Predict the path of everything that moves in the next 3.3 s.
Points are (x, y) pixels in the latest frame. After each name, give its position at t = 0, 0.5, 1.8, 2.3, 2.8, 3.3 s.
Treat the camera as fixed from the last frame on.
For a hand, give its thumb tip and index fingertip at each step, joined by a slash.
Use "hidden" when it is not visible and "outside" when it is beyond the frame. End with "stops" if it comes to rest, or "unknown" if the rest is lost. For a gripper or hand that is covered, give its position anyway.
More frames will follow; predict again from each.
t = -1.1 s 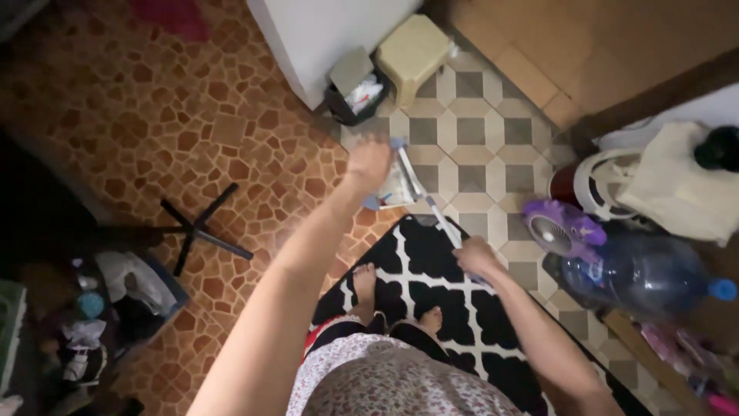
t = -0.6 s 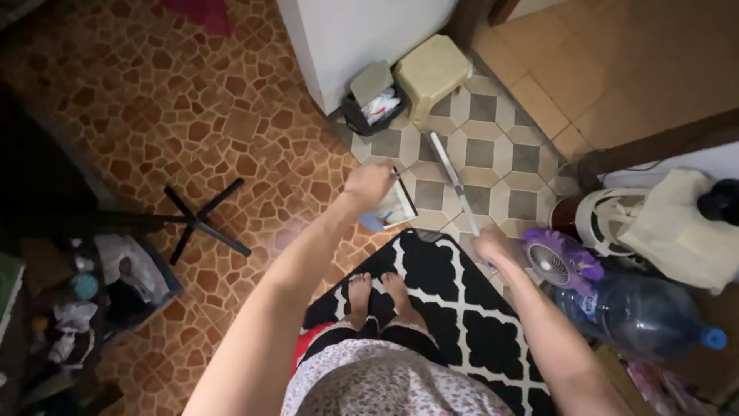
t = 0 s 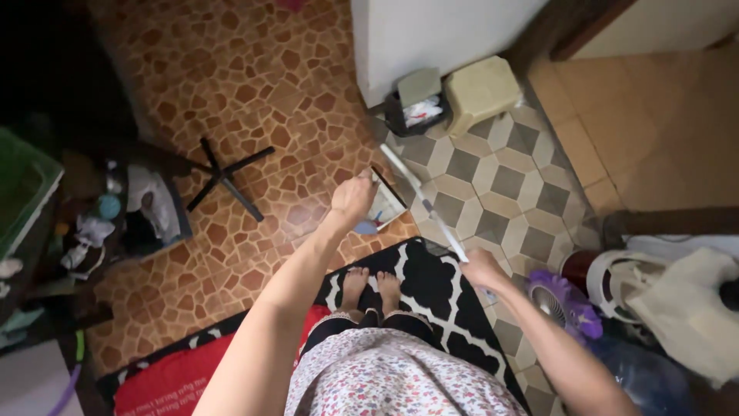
white broom with blue-gray grip: (428, 207) (406, 159) (393, 103) (398, 106) (399, 91) (399, 91)
blue-gray long-handled dustpan: (381, 208) (372, 202) (363, 178) (365, 172) (377, 181) (377, 181)
left hand: (376, 184)/(367, 180) (364, 174)/(351, 168) (399, 137)/(386, 125) (414, 131)/(384, 112) (390, 85)/(351, 51) (158, 90)/(108, 82)
right hand: (462, 263)/(463, 265) (441, 191)/(433, 186) (410, 17)/(392, 78) outside/(398, 45) outside (133, 35)/(131, 22)

